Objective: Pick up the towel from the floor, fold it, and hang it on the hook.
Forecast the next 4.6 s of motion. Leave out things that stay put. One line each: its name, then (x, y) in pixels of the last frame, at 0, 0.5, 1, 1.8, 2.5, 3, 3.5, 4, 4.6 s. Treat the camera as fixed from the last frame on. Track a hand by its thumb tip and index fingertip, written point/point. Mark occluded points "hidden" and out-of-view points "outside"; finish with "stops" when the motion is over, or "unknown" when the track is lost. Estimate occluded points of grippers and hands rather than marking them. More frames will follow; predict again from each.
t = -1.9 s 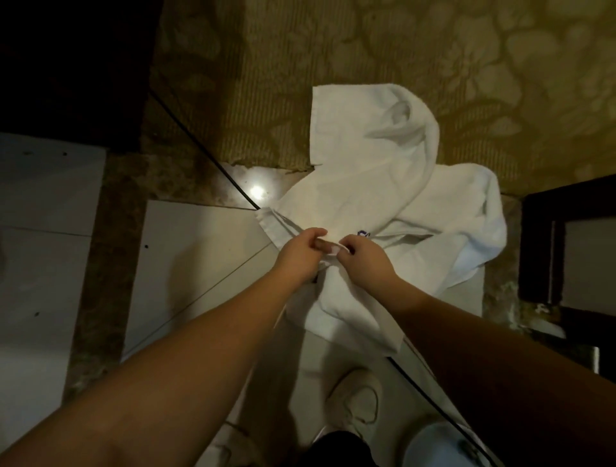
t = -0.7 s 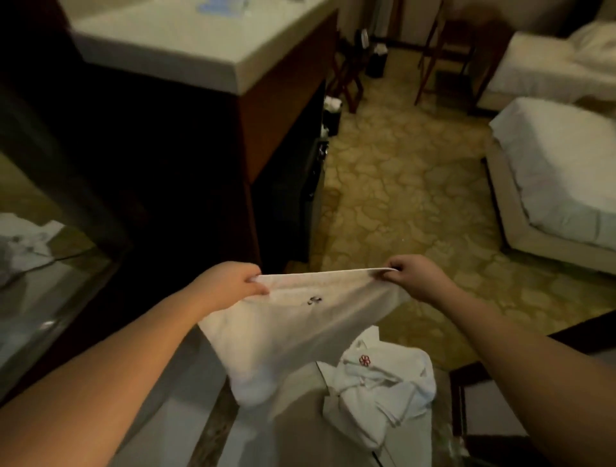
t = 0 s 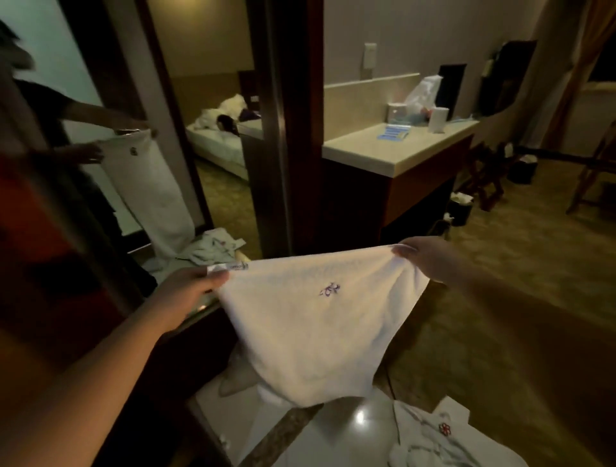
white towel with purple flower logo: (313, 337) (69, 452) hidden hidden hidden hidden hidden hidden hidden
left hand: (228, 277)/(232, 277) outside unknown
right hand: (394, 248)/(394, 252) (198, 219)/(233, 241) unknown

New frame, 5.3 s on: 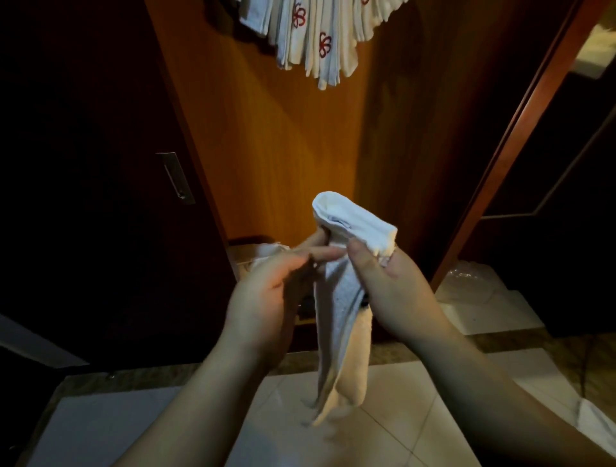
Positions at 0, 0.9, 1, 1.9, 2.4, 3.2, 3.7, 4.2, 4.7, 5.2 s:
white towel with purple flower logo: (345, 303) (334, 280) (323, 278) (314, 251) (321, 262) (334, 265) (355, 239) (347, 147) (347, 149) (345, 144)
left hand: (310, 258)/(345, 250) (330, 221)/(343, 217) (317, 206)/(327, 203) (299, 166)/(307, 156) (302, 151)/(304, 150) (315, 139)/(299, 145) (309, 156)/(317, 180) (354, 197)/(341, 180) (339, 198)/(337, 202) (313, 198)/(315, 194)
right hand: (352, 242)/(331, 246) (377, 187)/(335, 205) (364, 229)/(331, 237) (352, 246)/(343, 251) (342, 260)/(317, 255) (345, 305)/(322, 284) (373, 163)/(341, 180) (350, 106)/(339, 131) (347, 100)/(347, 134) (349, 109)/(349, 144)

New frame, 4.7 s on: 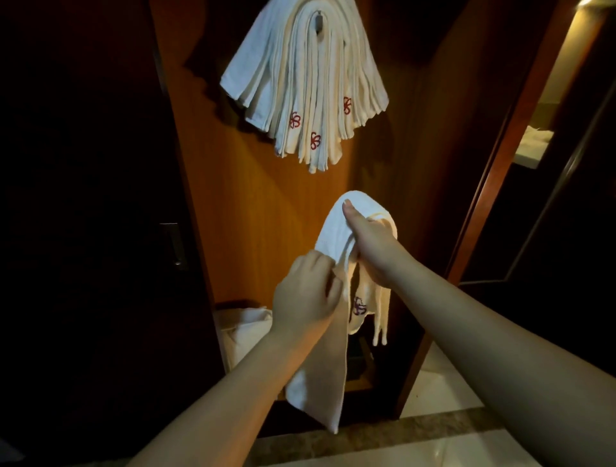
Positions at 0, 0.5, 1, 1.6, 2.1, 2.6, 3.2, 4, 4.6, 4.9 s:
white towel with purple flower logo: (339, 231) (337, 227) (354, 230) (366, 227) (349, 221) (351, 227) (362, 233) (334, 151) (318, 139) (310, 153)
left hand: (332, 273)/(331, 276) (308, 271)/(311, 269) (288, 285)/(286, 274) (229, 273)/(227, 266) (189, 238)/(189, 227) (194, 257)/(200, 249) (228, 302)/(215, 296) (302, 248)/(329, 255) (290, 187)/(300, 189) (257, 165)/(276, 162)
right hand: (339, 194)/(337, 216) (341, 202)/(340, 226) (380, 204)/(372, 216) (423, 188)/(426, 196) (430, 190)/(420, 190) (433, 206)/(422, 203) (440, 201)/(416, 197) (309, 116)/(308, 150) (339, 98)/(327, 126) (359, 135)/(359, 152)

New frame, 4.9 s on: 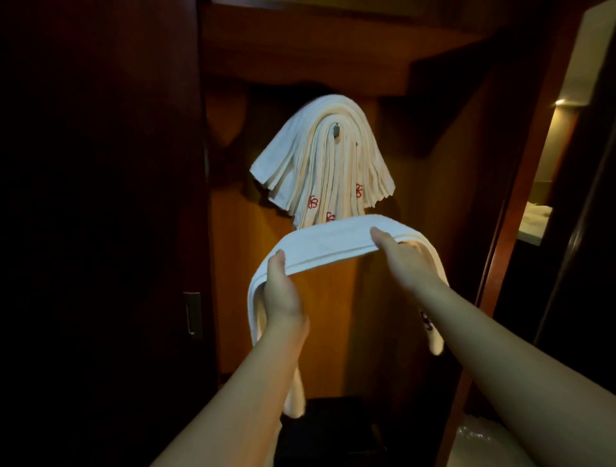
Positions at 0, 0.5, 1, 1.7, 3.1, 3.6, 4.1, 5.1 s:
white towel with purple flower logo: (332, 241) (334, 180) (333, 98) (324, 90) (327, 95) (334, 97) (344, 99) hidden
left hand: (286, 250)/(303, 248) (278, 166)/(286, 170) (293, 83)/(294, 90) (290, 84)/(295, 95) (286, 131)/(292, 139) unknown
right hand: (374, 227)/(374, 239) (393, 176)/(382, 185) (381, 85)/(373, 100) (364, 83)/(360, 96) (373, 128)/(364, 132) unknown

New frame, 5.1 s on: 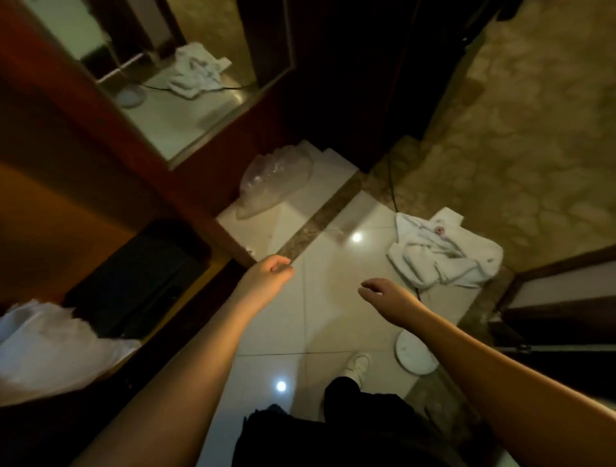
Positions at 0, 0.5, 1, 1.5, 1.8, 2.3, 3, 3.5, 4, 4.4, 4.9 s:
white hand towel with red logo: (416, 265) (416, 265) (416, 265) (417, 260) (414, 263) (420, 241) (458, 182) (450, 125) (392, 106) (226, 110) outside
left hand: (293, 267)/(292, 264) (394, 226)/(395, 229) (405, 209)/(401, 214) (398, 248)/(390, 245) (397, 249)/(394, 251) (413, 235)/(411, 236) (446, 179)/(445, 176) (451, 89)/(450, 94) (334, 25)/(342, 6) outside unknown
right hand: (358, 291)/(361, 287) (454, 263)/(452, 273) (444, 249)/(441, 257) (407, 258)/(413, 253) (409, 261)/(415, 257) (416, 236)/(416, 236) (477, 163)/(480, 159) (510, 85)/(516, 76) (452, 41)/(451, 34) outside (4, 46)/(50, 64)

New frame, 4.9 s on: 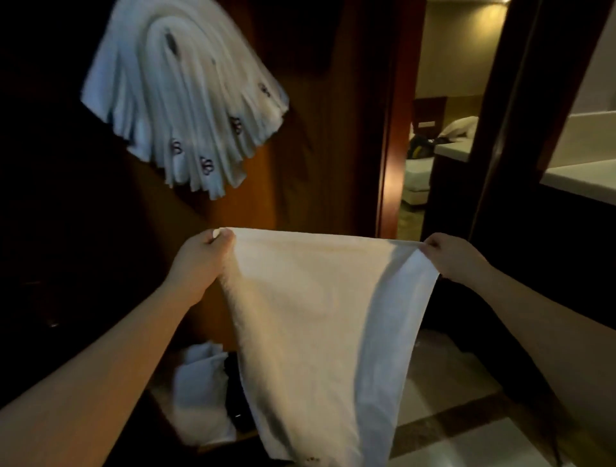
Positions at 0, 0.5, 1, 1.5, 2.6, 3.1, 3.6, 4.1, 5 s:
white hand towel with red logo: (322, 337) (146, 408) (80, 431) (53, 429) (64, 426) (87, 436) outside outside outside
left hand: (227, 227)/(232, 236) (113, 279)/(138, 272) (75, 276)/(118, 276) (48, 278)/(98, 276) outside/(33, 301) (13, 313)/(28, 315) outside/(19, 355) (66, 398)/(89, 396) (102, 461)/(148, 405)
right hand: (419, 242)/(421, 249) (228, 290)/(206, 299) (87, 274)/(91, 280) (61, 263)/(67, 272) (187, 282)/(189, 269) (205, 277)/(208, 277) (199, 343)/(204, 332) (180, 356)/(175, 364) (101, 451)/(97, 425)

